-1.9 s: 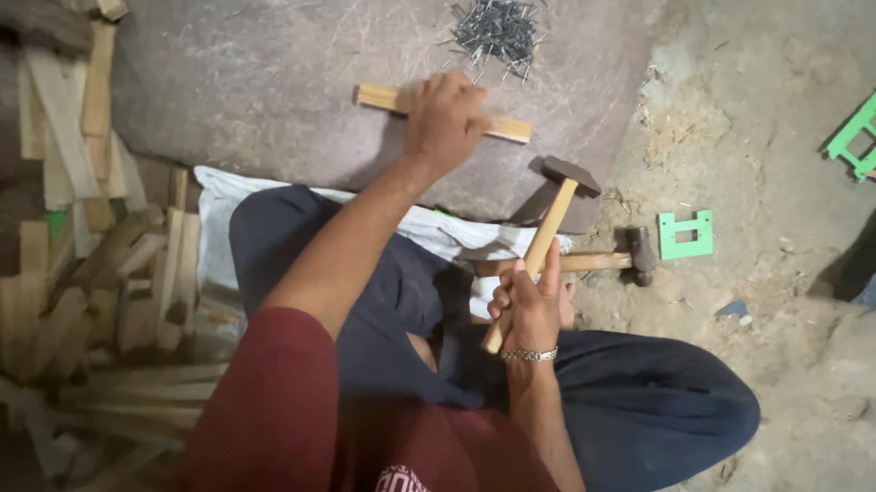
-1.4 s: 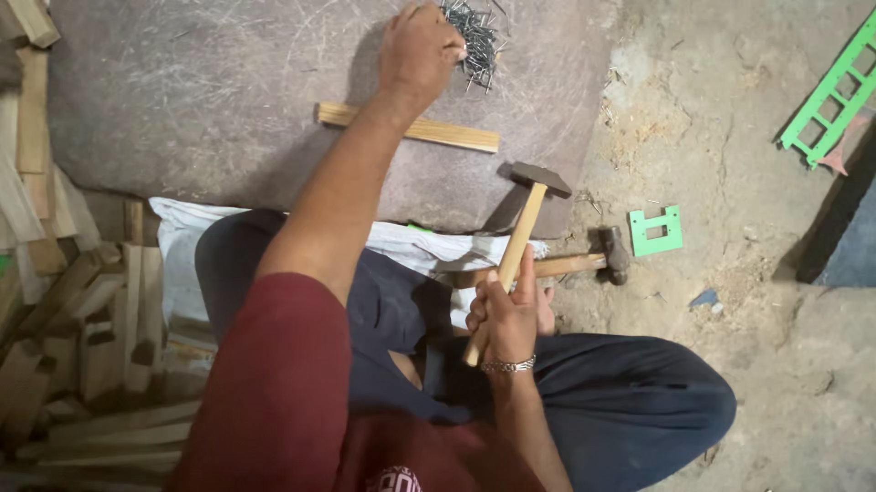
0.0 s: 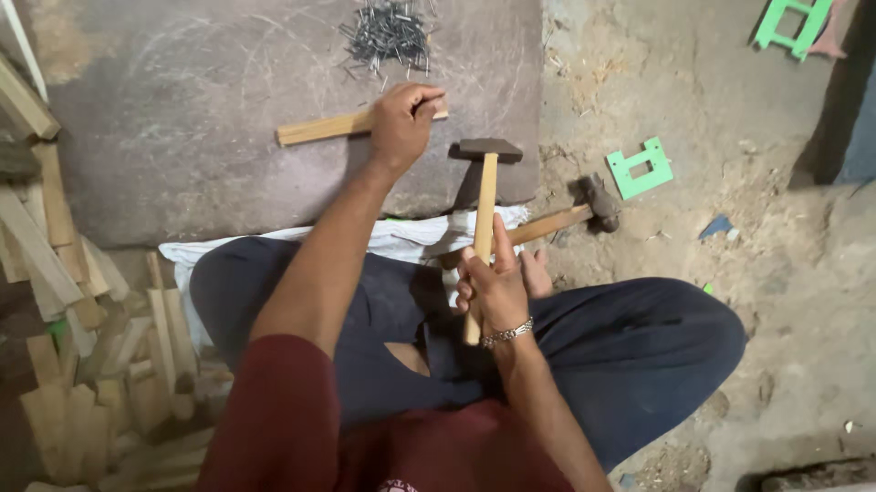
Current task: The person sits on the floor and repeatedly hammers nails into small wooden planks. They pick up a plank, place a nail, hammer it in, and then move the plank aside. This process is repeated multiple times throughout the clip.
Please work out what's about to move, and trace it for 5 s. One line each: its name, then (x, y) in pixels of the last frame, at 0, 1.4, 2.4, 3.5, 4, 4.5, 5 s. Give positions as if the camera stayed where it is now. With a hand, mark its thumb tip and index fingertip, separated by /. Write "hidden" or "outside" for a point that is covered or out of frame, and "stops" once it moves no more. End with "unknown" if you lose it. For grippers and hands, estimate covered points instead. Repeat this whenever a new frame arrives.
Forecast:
hammer with light wooden handle: (485, 221) (467, 171) (486, 188) (506, 225) (507, 213) (502, 218) (494, 218)
small pale wooden plank: (363, 123) (360, 128) (364, 126) (351, 156) (377, 136) stops
left hand: (436, 101)/(438, 92) (437, 116)/(418, 66) (424, 112)/(429, 78) (381, 170)/(378, 151) (432, 62)/(422, 55) (417, 63)/(412, 61) (378, 109)/(377, 104)
right hand: (465, 256)/(494, 215) (458, 228)/(472, 177) (469, 240)/(493, 196) (485, 254)/(522, 210) (483, 247)/(521, 205) (480, 258)/(517, 215) (473, 255)/(506, 211)

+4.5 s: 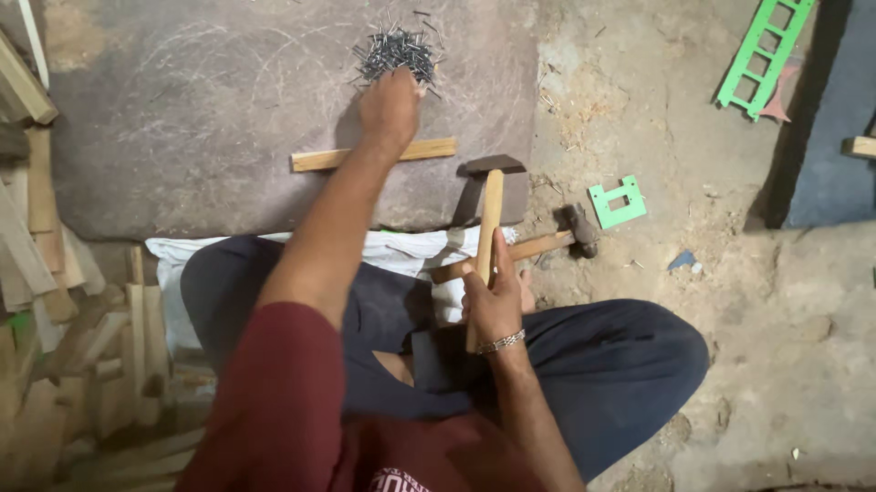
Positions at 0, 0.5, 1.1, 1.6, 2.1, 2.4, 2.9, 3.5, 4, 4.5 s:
hammer with light wooden handle: (487, 235) (480, 235) (479, 239) (479, 234) (458, 180) (493, 158) (480, 245) (475, 263) (468, 274) (459, 229)
small pale wooden plank: (374, 154) (374, 154) (363, 154) (361, 152) (353, 153) (354, 158) (355, 168) (534, 118) outside hidden
left hand: (413, 90)/(408, 88) (375, 129)/(374, 124) (432, 127)/(434, 121) (439, 136)/(439, 124) (433, 136)/(417, 85) (418, 139)/(404, 89) (414, 145)/(416, 102) (511, 109)/(514, 111) (650, 191)/(656, 165) (116, 348)/(93, 345)
right hand: (466, 272)/(501, 233) (459, 269)/(491, 229) (458, 269)/(491, 228) (455, 261)/(489, 217) (452, 242)/(466, 195) (461, 237)/(491, 208) (457, 279)/(493, 245) (459, 279)/(487, 247) (452, 287)/(479, 252) (452, 253)/(449, 257)

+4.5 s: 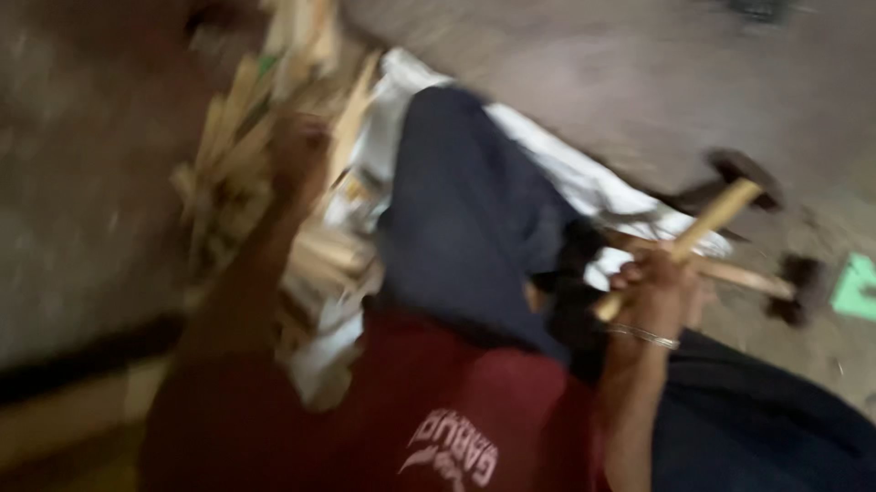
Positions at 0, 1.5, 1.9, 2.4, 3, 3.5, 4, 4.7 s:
hammer with light wooden handle: (691, 238) (681, 251) (711, 269) (722, 273) (714, 256) (705, 220) (709, 245) (712, 244)
small pale wooden plank: hidden (318, 75) (489, 18) (645, 107) (633, 97) (633, 97) (618, 88) (620, 83)
left hand: (335, 144)/(322, 131) (301, 54)/(316, 46) (525, 23)/outside (675, 143)/(704, 108) (703, 53)/(705, 35) (656, 138)/(670, 130) (725, 106)/(741, 92) (720, 106)/(743, 94)
right hand: (663, 256)/(653, 256) (650, 257)/(654, 255) (674, 273)/(681, 277) (681, 275)/(691, 275) (657, 265)/(717, 260) (650, 251)/(716, 236) (663, 262)/(717, 246) (674, 261)/(712, 243)

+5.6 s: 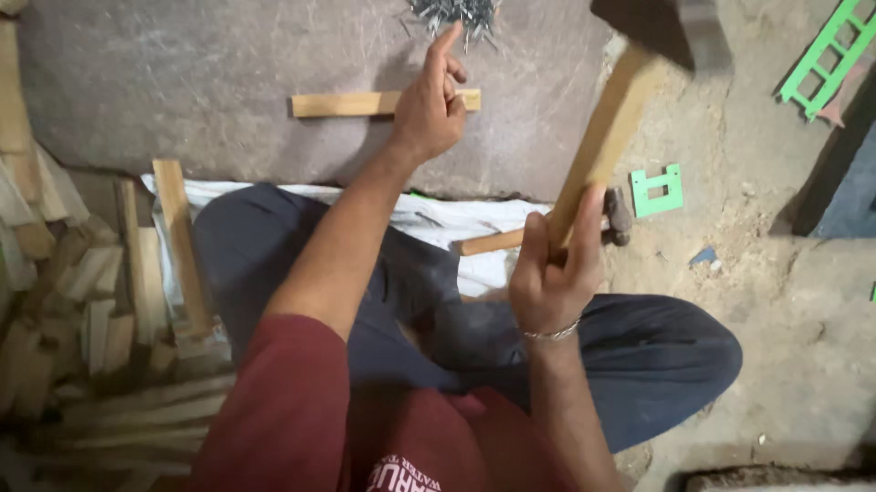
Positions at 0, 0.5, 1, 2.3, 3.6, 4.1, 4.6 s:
hammer with light wooden handle: (602, 137) (526, 200) (531, 217) (520, 213) (522, 213) (537, 188) (544, 142)
small pale wooden plank: (386, 104) (388, 105) (440, 69) (398, 101) (399, 99) (402, 101) (388, 100)
left hand: (457, 101)/(452, 31) (472, 110)/(479, 73) (428, 23)/outside (467, 44)/(454, 45) (478, 89)/(487, 79) (486, 100)/(497, 81) (477, 99)/(467, 39)
right hand: (534, 225)/(589, 195) (497, 244)/(532, 204) (506, 247)/(546, 209) (491, 246)/(527, 207) (497, 244)/(533, 202) (505, 236)/(543, 197) (508, 218)/(545, 178)

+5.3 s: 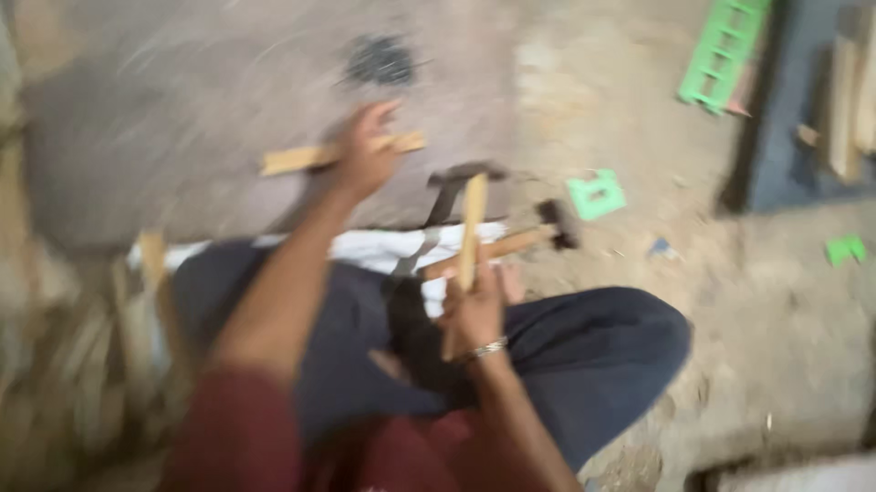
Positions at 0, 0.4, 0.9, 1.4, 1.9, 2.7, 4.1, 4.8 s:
hammer with light wooden handle: (468, 246) (467, 243) (468, 275) (474, 228) (460, 231) (463, 228) (469, 223) (439, 202)
small pale wooden plank: (344, 153) (425, 123) outside hidden hidden hidden hidden hidden
small orange-brown wooden plank: (164, 301) (164, 301) (165, 288) (166, 277) (167, 269) (128, 227) (349, 146) (349, 146)
left hand: (396, 138)/(388, 100) (412, 132)/(410, 122) (767, 111)/(741, 102) (127, 300)/(114, 294) (186, 314)/(157, 309) (139, 265)/(145, 257) (351, 76)/(353, 77) (363, 175)/(363, 164)
right hand: (445, 271)/(474, 235) (449, 267)/(475, 232) (457, 268)/(478, 236) (489, 248)/(461, 250) (449, 249)/(473, 218) (446, 252)/(469, 216) (453, 249)/(482, 215) (425, 247)/(451, 204)

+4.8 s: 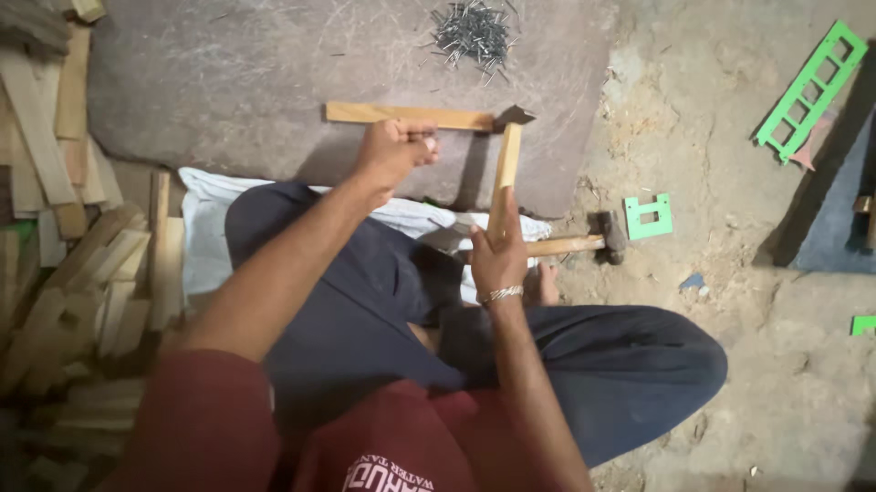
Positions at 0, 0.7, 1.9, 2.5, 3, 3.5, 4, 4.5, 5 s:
hammer with light wooden handle: (505, 184) (521, 205) (503, 157) (512, 160) (526, 210) (528, 213) (529, 208) (529, 203) (514, 180)
small orange-brown wooden plank: (411, 116) (396, 105) (395, 107) (396, 106) (427, 103) (426, 116) (419, 101) (412, 107) (412, 107)
left hand: (435, 140)/(437, 130) (476, 98)/(489, 90) (479, 108)/(477, 52) (466, 107)/(466, 53) (504, 101)/(499, 76) (384, 93)/(359, 78) (456, 111)/(450, 95) (491, 67)/(485, 58) (456, 114)/(458, 102)
right hand: (478, 226)/(517, 189) (497, 229)/(536, 197) (487, 212)/(514, 170) (493, 216)/(518, 177) (501, 237)/(541, 203) (501, 237)/(542, 206) (503, 233)/(544, 201) (503, 232)/(543, 200) (488, 232)/(519, 193)

